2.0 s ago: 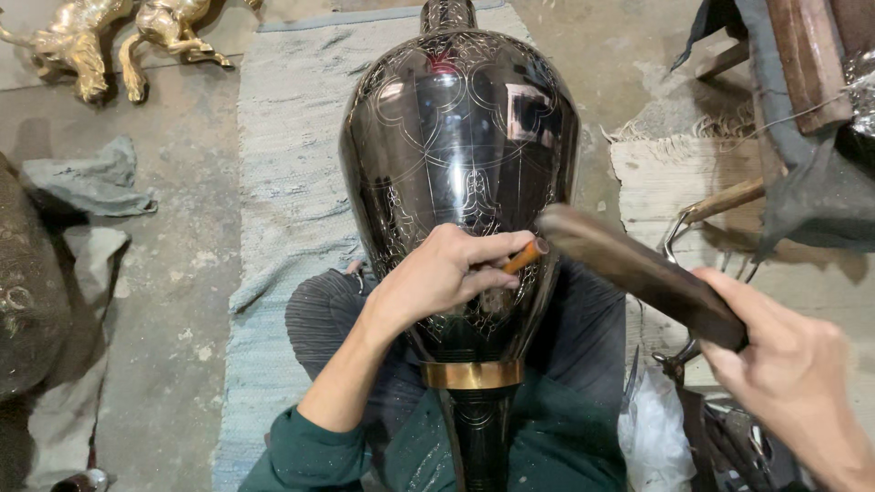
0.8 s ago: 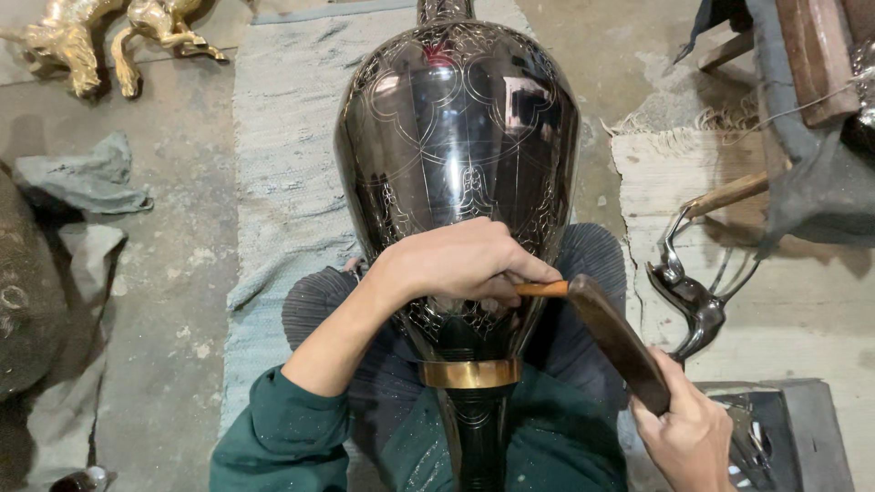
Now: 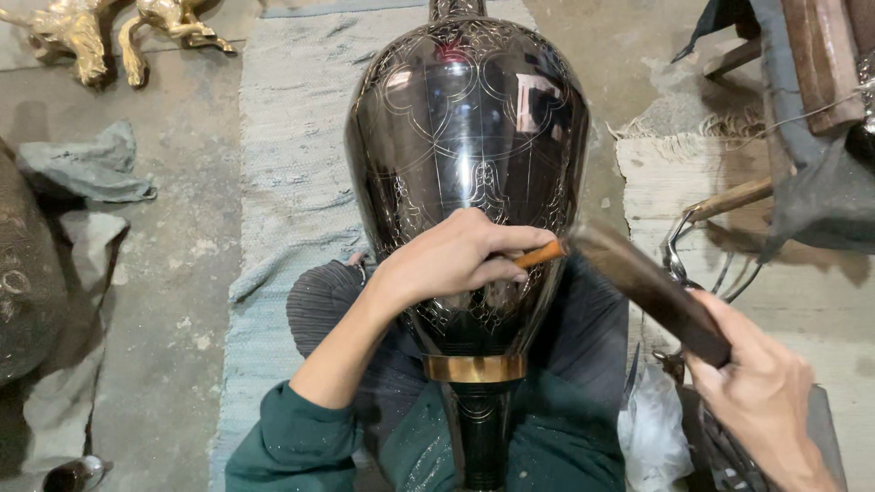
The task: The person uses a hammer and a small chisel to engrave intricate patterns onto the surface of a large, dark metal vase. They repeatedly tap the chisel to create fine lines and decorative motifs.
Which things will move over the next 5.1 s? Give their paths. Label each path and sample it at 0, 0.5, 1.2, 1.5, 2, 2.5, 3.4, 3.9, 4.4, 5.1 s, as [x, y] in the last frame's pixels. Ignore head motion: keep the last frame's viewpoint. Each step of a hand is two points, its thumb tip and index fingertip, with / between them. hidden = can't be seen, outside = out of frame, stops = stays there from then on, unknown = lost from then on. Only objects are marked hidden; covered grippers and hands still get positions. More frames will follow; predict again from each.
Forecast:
small orange-handled chisel: [536, 257] [468, 244] [485, 224] [493, 227] [487, 225] [491, 237] [479, 245] [538, 258] [545, 254] [510, 223]
flat dark wooden mallet stick: [651, 292] [608, 203] [633, 225] [630, 195] [630, 221] [606, 218] [601, 200] [642, 299] [628, 338] [684, 284]
left hand: [524, 276]/[555, 235] [485, 258]/[469, 218] [492, 244]/[487, 191] [498, 249]/[496, 197] [495, 245]/[489, 194] [496, 251]/[494, 211] [496, 254]/[479, 220] [530, 279]/[560, 237] [535, 281]/[575, 246] [514, 255]/[527, 205]
right hand: [691, 342]/[700, 291] [696, 243]/[681, 178] [724, 274]/[698, 206] [706, 243]/[693, 180] [728, 282]/[696, 216] [716, 260]/[688, 199] [695, 253]/[669, 191] [676, 353]/[685, 301] [625, 382]/[650, 343] [669, 345]/[697, 305]

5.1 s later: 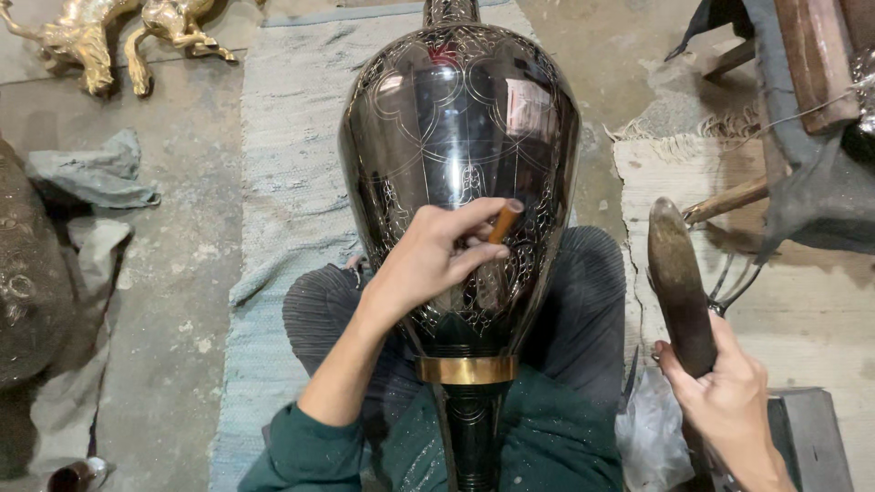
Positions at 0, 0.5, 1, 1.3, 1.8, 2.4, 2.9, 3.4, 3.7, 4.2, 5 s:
small orange-handled chisel: [500, 227] [489, 231] [470, 239] [457, 264] [492, 255] [466, 272] [540, 278] [534, 276] [546, 298] [528, 263] [537, 289]
flat dark wooden mallet stick: [681, 287] [620, 226] [618, 213] [596, 230] [596, 232] [578, 248] [655, 330] [642, 305] [648, 371] [599, 331] [629, 352]
left hand: [504, 259]/[516, 210] [495, 252]/[490, 202] [483, 255]/[467, 219] [476, 266]/[448, 246] [499, 269]/[494, 236] [490, 271]/[481, 255] [523, 293]/[552, 273] [525, 294]/[548, 266] [518, 316]/[557, 298] [514, 285]/[550, 247] [511, 285]/[557, 281]
right hand: [666, 349]/[694, 308] [714, 269]/[687, 209] [706, 260]/[677, 196] [699, 268]/[664, 205] [705, 269]/[654, 204] [700, 278]/[650, 203] [641, 375]/[671, 329] [666, 356]/[685, 308] [608, 399]/[654, 366] [608, 389]/[633, 345] [630, 383]/[658, 349]

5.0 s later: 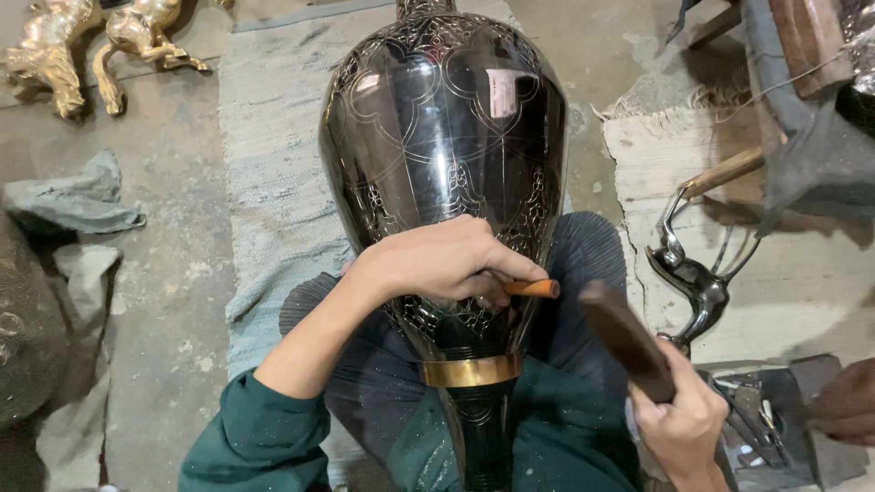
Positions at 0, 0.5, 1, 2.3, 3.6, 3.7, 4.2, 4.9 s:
small orange-handled chisel: [526, 288] [474, 253] [492, 275] hidden [522, 283] [500, 266] [375, 308] [472, 267]
flat dark wooden mallet stick: [628, 342] [611, 235] [618, 288] [447, 292] [624, 323] [615, 325] [580, 327] [611, 250]
left hand: [500, 286]/[547, 278] [486, 276]/[488, 237] [486, 287]/[508, 256] [445, 297]/[425, 286] [507, 299]/[544, 271] [491, 274]/[512, 243] [399, 318]/[379, 296] [481, 284]/[476, 241]
right hand: [631, 373]/[657, 337] [698, 309]/[673, 237] [680, 321]/[669, 264] [642, 270]/[550, 204] [659, 375]/[671, 325] [659, 384]/[662, 329] [571, 392]/[595, 350] [658, 303]/[657, 248]

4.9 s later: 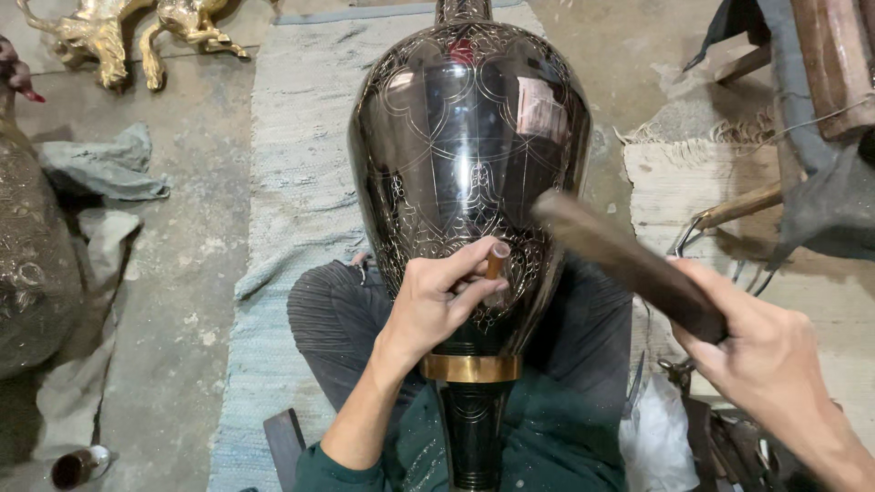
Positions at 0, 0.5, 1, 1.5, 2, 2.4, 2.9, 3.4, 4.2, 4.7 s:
small orange-handled chisel: [494, 267] [513, 273] [502, 279] [487, 278] [472, 277] [461, 276] [467, 279] [512, 278] [527, 296] [339, 268]
flat dark wooden mallet stick: [630, 265] [639, 296] [631, 284] [519, 275] [566, 288] [599, 240] [561, 235] [642, 290] [617, 321] [567, 380]
left hand: [500, 284]/[500, 242] [513, 294]/[530, 246] [504, 294]/[508, 258] [469, 288]/[456, 290] [473, 295]/[466, 284] [476, 279]/[466, 256] [481, 283]/[470, 270] [515, 293]/[526, 251] [517, 310]/[542, 281] [351, 261]/[354, 258]
right hand: [672, 322]/[676, 267] [705, 337]/[706, 273] [721, 338]/[700, 263] [694, 289]/[621, 222] [726, 314]/[655, 235] [701, 276]/[659, 212] [686, 259]/[643, 195] [725, 327]/[707, 270] [657, 364]/[679, 313] [556, 402]/[585, 382]

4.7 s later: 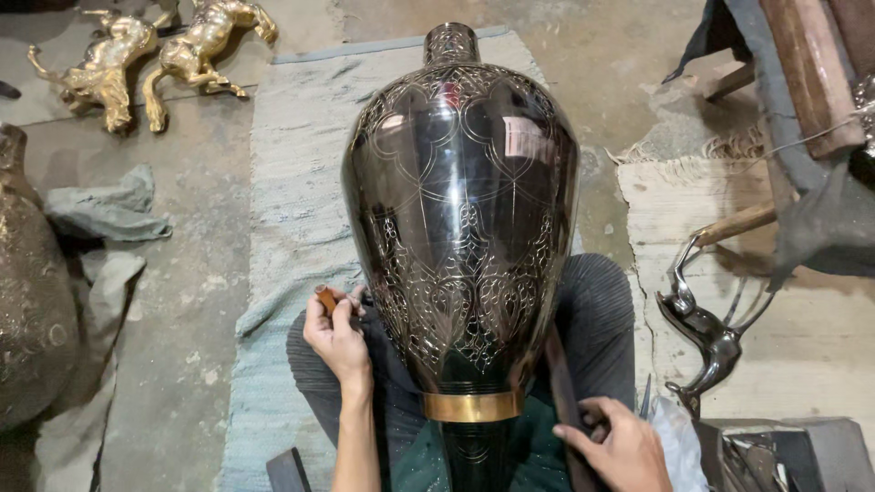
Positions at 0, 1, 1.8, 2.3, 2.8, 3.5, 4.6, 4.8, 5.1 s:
small orange-handled chisel: [330, 303] [365, 285] [369, 308] [364, 342] [371, 342] [380, 343] [490, 313] stops
flat dark wooden mallet stick: [566, 407] [559, 404] [559, 404] [559, 404] [559, 404] [552, 406] [593, 343] [581, 339] [613, 324]
left hand: [341, 296]/[344, 292] [369, 290]/[369, 269] [370, 313]/[369, 297] [371, 348]/[374, 331] [374, 351]/[380, 328] [405, 355]/[384, 321] [492, 332]/[505, 287] stops
right hand: [557, 429]/[586, 407] [594, 156]/[551, 153] [620, 436]/[538, 390] unknown

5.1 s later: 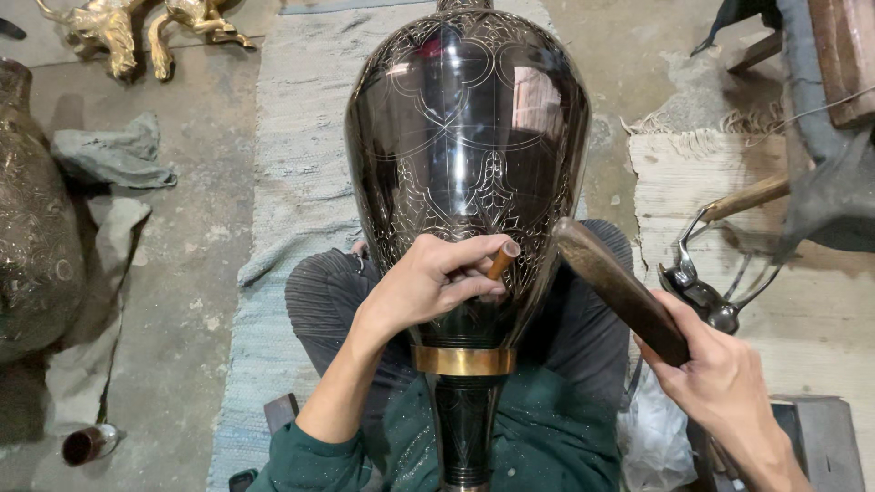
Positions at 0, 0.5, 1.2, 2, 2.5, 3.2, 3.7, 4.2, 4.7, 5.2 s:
small orange-handled chisel: [499, 265] [508, 272] [439, 288] [505, 271] [505, 249] [504, 249] [509, 258] [498, 256] [446, 263] [444, 273]
flat dark wooden mallet stick: [621, 291] [620, 278] [565, 248] [644, 280] [614, 303] [642, 260] [695, 235] [621, 266] [536, 227] [504, 234]
left hand: [497, 285]/[516, 240] [503, 291]/[522, 249] [463, 287]/[431, 273] [504, 292]/[513, 259] [502, 273]/[520, 222] [502, 270]/[514, 221] [503, 279]/[521, 238] [497, 274]/[511, 231] [463, 266]/[446, 249] [460, 270]/[444, 265]
right hand: [641, 343]/[652, 287] [667, 322]/[673, 256] [681, 268]/[615, 205] [707, 344]/[680, 266] [638, 356]/[656, 297] [703, 313]/[705, 236] [697, 313]/[707, 245] [695, 314]/[685, 242] [669, 250]/[610, 179] [646, 232]/[569, 187]

